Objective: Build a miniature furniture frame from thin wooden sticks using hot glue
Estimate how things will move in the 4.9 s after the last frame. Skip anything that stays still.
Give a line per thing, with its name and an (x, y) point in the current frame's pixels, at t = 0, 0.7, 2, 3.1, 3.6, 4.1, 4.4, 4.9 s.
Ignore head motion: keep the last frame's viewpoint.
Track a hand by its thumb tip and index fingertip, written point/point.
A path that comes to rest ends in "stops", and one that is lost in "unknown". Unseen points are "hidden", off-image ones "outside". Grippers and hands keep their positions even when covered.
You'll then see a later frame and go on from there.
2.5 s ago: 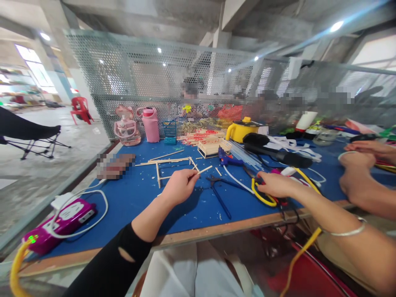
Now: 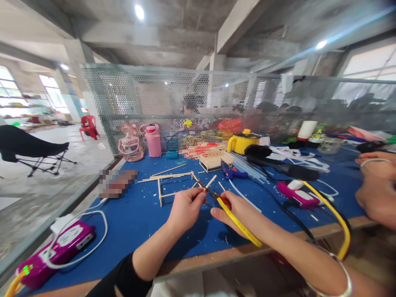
scissors with yellow and red handles: (228, 210) (227, 213) (271, 209) (262, 202) stops
thin wooden stick: (201, 192) (199, 195) (189, 201) (184, 209) (184, 209) (184, 208) (183, 207) (177, 211)
blue hot glue gun: (231, 172) (231, 172) (231, 172) (230, 172) (219, 143) (214, 152) stops
left hand: (206, 192)/(209, 197) (204, 193)/(206, 205) (200, 201)/(209, 194) (200, 204)/(199, 208) (201, 203)/(200, 209) (200, 202)/(202, 206) (169, 188)/(167, 182) (165, 191)/(162, 186)
right hand: (210, 210)/(220, 206) (212, 208)/(224, 217) (259, 207)/(278, 210) (245, 178)/(237, 172) (224, 148)/(221, 143) (220, 157)/(218, 150) (216, 160)/(212, 157) (192, 203)/(194, 208)

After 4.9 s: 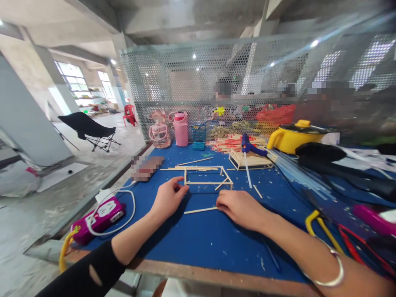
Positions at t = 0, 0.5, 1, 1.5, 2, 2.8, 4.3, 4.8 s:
thin wooden stick: (201, 210) (245, 163) (222, 183) (218, 189) (219, 193) (220, 192) (220, 195) (222, 190)
wooden stick frame: (207, 177) (211, 176) (222, 184) (218, 192) (219, 188) (217, 184) (213, 183) (216, 190)
left hand: (189, 185)/(186, 179) (192, 166)/(191, 174) (196, 189)/(199, 191) (197, 191)/(202, 196) (198, 192)/(197, 197) (196, 192)/(195, 196) (188, 185)/(190, 190) (184, 179)/(184, 189)
right hand: (219, 205)/(221, 211) (248, 172)/(246, 171) (250, 191)/(242, 185) (242, 191)/(234, 193) (241, 193)/(234, 186) (244, 190)/(246, 189) (242, 204)/(242, 200) (250, 189)/(250, 202)

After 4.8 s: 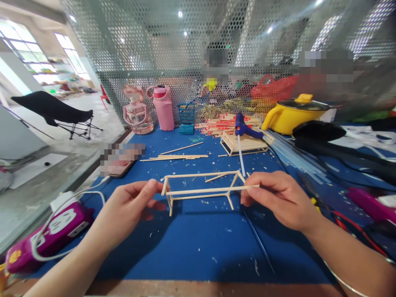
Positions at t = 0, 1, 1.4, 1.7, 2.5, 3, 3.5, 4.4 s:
thin wooden stick: (210, 191) (209, 194) (209, 174) (215, 173) (214, 178) (210, 177) (207, 179) (205, 177)
wooden stick frame: (203, 190) (204, 202) (204, 202) (212, 190) (207, 176) (206, 178) (205, 176) (200, 178)
left hand: (160, 179)/(164, 188) (173, 146)/(173, 153) (182, 183)/(179, 176) (183, 172)/(185, 171) (174, 184)/(176, 173) (173, 187)/(175, 171) (173, 186)/(176, 176) (172, 186)/(175, 181)
right hand: (247, 188)/(246, 203) (243, 187)/(251, 204) (248, 184)/(255, 202) (253, 173)/(243, 187) (252, 181)/(244, 181) (251, 179)/(244, 176) (244, 178)/(237, 175) (242, 173)/(239, 173)

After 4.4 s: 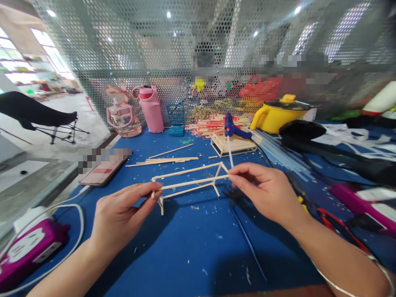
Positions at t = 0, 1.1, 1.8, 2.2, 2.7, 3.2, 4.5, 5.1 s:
scissors with yellow and red handles: (312, 210) (310, 215) (312, 214) (310, 215) (311, 230) outside outside outside
thin wooden stick: (193, 182) (209, 295) outside outside outside outside outside outside
wooden stick frame: (189, 182) (186, 172) stops
left hand: (157, 194)/(161, 188) (235, 285)/(239, 283) outside/(246, 295) outside/(239, 289) (221, 288)/(230, 269) outside unknown
right hand: (231, 176)/(228, 176) (309, 224)/(316, 211) (325, 206)/(334, 198) (321, 228)/(325, 215) (347, 247)/(315, 217) outside/(299, 286) outside outside

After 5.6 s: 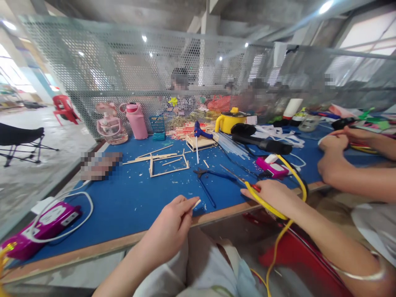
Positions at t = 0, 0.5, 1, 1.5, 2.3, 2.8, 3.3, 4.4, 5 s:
scissors with yellow and red handles: (254, 193) (233, 178) (227, 163) stops
thin wooden stick: (191, 210) (177, 189) (168, 165) (171, 170) (170, 171) (172, 171) (174, 171) (173, 165) (172, 162)
blue-handled pincers: (208, 180) (208, 180) (208, 180) (208, 180) (208, 180) (197, 174) (209, 178) stops
left hand: (192, 208)/(203, 208) (191, 186)/(201, 187) (180, 164)/(184, 151) (147, 154)/(147, 155) (156, 175)/(157, 172) (158, 176)/(156, 175) (158, 174)/(158, 170) (159, 169)/(159, 165) (158, 168)/(159, 164)
right hand: (243, 190)/(257, 198) (223, 174)/(237, 183) (185, 160)/(180, 164) (190, 159)/(187, 163) (186, 166)/(186, 170) (188, 195)/(182, 186) (192, 170)/(189, 170) (188, 160)/(187, 161) (187, 158)/(186, 160)

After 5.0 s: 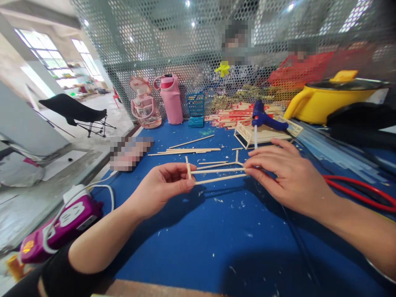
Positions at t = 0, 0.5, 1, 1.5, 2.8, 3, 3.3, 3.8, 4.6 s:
scissors with yellow and red handles: (337, 190) (337, 190) (337, 190) (337, 190) (339, 199) (326, 191) (329, 195) outside (335, 270)
thin wooden stick: (218, 171) (216, 173) (217, 165) (218, 166) (208, 173) (208, 176) (199, 187) (205, 200) (242, 207)
wooden stick frame: (215, 169) (213, 169) (213, 165) (216, 164) (215, 189) stops
left hand: (195, 182)/(196, 170) (196, 176)/(192, 179) (192, 171)/(188, 175) (193, 172)/(189, 175) (234, 180)/(233, 178) (236, 183)/(238, 176) (225, 191)/(218, 194) (226, 202)/(220, 204) (269, 204)/(272, 206)
right hand: (249, 168)/(244, 171) (243, 172)/(238, 165) (252, 161)/(245, 151) (251, 163)/(251, 157) (311, 187)/(312, 183) (338, 206)/(337, 200) (342, 204)/(331, 183) (385, 205)/(353, 180) (296, 291)/(278, 212)

